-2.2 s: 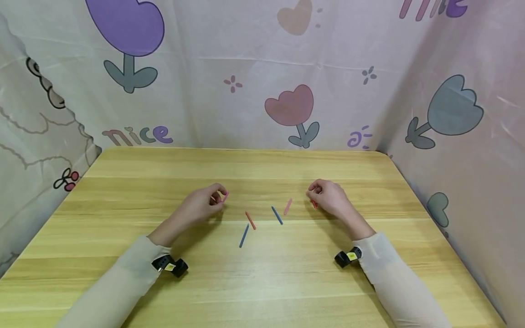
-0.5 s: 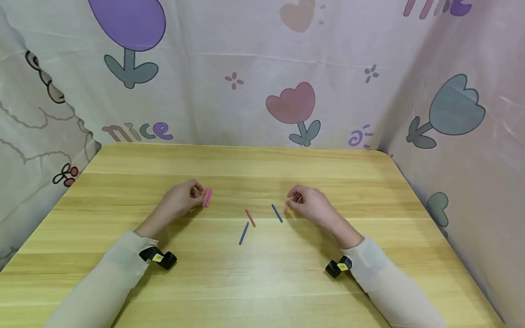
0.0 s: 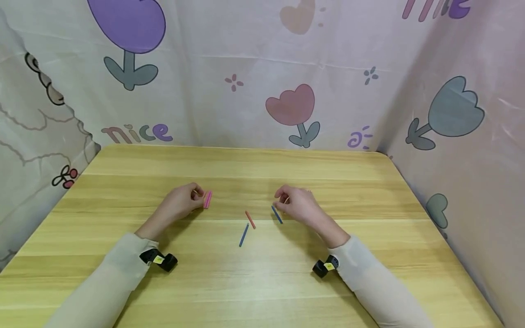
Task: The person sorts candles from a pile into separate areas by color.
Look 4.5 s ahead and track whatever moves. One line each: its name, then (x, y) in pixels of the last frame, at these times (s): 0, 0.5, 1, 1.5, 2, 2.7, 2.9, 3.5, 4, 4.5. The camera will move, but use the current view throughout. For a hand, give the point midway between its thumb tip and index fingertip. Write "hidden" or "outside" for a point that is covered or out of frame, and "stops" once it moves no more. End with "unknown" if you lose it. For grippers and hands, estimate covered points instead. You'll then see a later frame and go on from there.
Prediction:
blue candle: (277, 215) (277, 215) (276, 214) (275, 211) (275, 212) (278, 212) (277, 210) (276, 204) (271, 202) (273, 201)
right hand: (270, 203) (271, 209) (271, 213) (271, 214) (272, 217) (275, 217) (274, 216) (272, 207) (267, 207) (268, 206)

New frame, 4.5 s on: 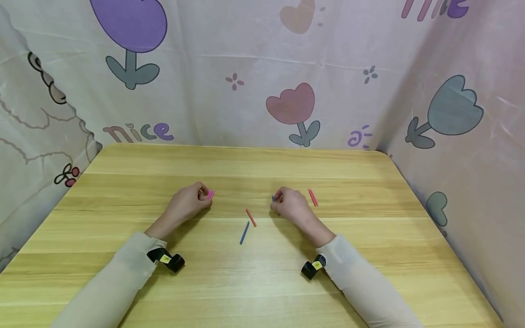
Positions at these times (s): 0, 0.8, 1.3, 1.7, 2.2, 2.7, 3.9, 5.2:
right hand: (268, 205) (268, 206) (267, 203) (260, 205) (247, 212) (245, 215) (248, 219) (251, 214)

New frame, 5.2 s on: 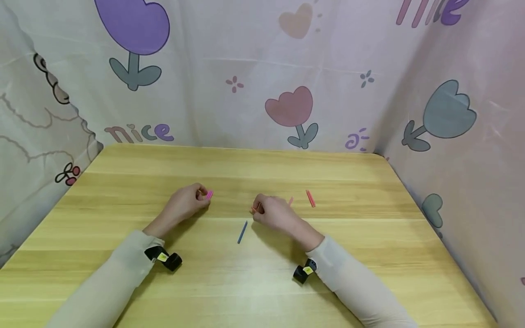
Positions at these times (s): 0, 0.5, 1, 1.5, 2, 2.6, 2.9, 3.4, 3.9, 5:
red candle: (254, 210) (259, 207) (267, 202) (275, 199) (285, 194) (296, 189) (307, 190) (313, 195) stops
left hand: (200, 199) (201, 198) (205, 196) (213, 202) (226, 214) (234, 226) (237, 230) (238, 232) (231, 232) (228, 235)
right hand: (249, 214) (253, 212) (261, 207) (270, 203) (278, 196) (292, 190) (302, 191) (308, 191) (308, 193) (309, 196)

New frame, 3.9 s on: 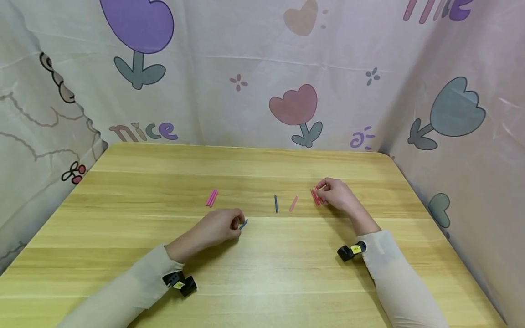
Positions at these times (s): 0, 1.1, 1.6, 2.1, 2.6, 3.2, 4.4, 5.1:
blue candle: (243, 225) (240, 227) (240, 229) (240, 228) (245, 220) (257, 205) (269, 199) (272, 202)
left hand: (235, 231) (232, 234) (230, 235) (230, 234) (238, 225) (251, 210) (263, 202) (267, 202)

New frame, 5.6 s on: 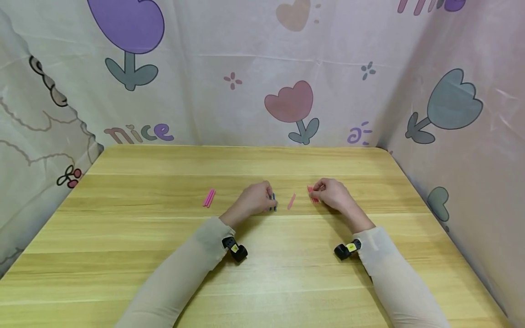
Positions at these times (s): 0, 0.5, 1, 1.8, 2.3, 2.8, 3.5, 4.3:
left hand: (269, 202) (267, 203) (276, 197) (290, 199) (289, 206) (289, 204) (289, 211) (295, 205)

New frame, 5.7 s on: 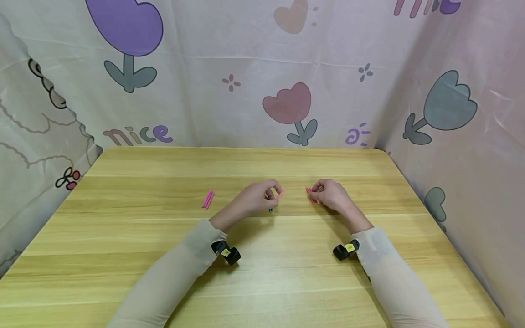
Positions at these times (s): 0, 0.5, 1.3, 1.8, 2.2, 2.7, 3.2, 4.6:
light pink candle: (281, 195) (265, 194) (230, 192) (214, 193) (206, 197) stops
left hand: (275, 200) (259, 197) (224, 195) (208, 195) (199, 195) (196, 196) (197, 196) (200, 199)

